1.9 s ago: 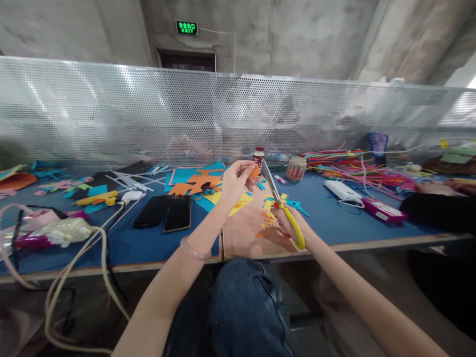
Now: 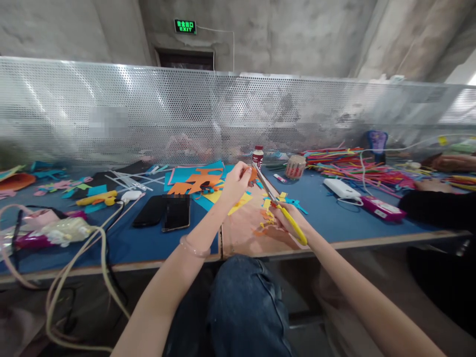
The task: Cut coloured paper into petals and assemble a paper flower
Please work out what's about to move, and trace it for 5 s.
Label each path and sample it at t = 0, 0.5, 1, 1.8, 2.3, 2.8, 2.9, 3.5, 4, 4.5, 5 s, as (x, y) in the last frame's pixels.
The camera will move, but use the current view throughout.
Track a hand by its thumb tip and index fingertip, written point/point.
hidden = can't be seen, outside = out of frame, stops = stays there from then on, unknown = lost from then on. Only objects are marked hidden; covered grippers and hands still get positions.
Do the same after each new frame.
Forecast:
small orange paper piece: (253, 175) (255, 175) (256, 175) (252, 174) (250, 173) (251, 171) (251, 171) (247, 169) (246, 169) stops

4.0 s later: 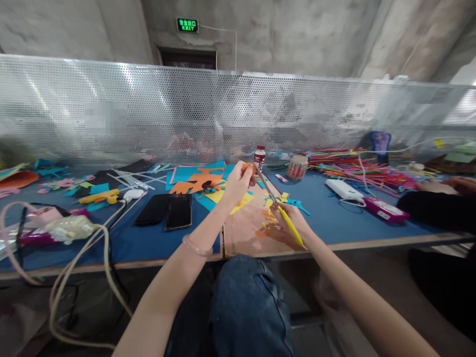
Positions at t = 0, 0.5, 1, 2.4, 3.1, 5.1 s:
yellow and red handled scissors: (277, 205) (278, 205) (277, 205) (241, 162) (229, 163) hidden
small orange paper piece: (248, 169) (247, 167) (245, 167) (232, 169) (225, 169) hidden
left hand: (252, 166)/(252, 173) (252, 165)/(250, 172) (251, 164)/(250, 171) (244, 166)/(245, 171) (233, 165)/(235, 173) unknown
right hand: (270, 207)/(273, 215) (271, 207)/(272, 215) (271, 207)/(276, 217) (252, 201)/(249, 202) unknown

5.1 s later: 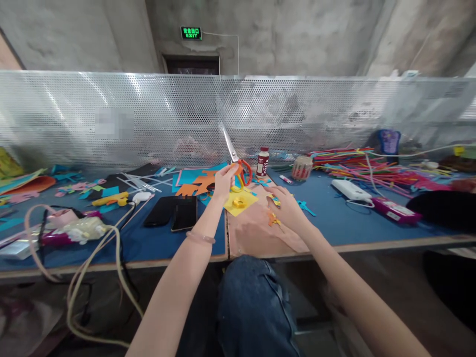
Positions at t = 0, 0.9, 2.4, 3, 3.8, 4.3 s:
yellow and red handled scissors: hidden (264, 168) (268, 188) (264, 190) stops
small orange paper piece: hidden (257, 181) (247, 172) stops

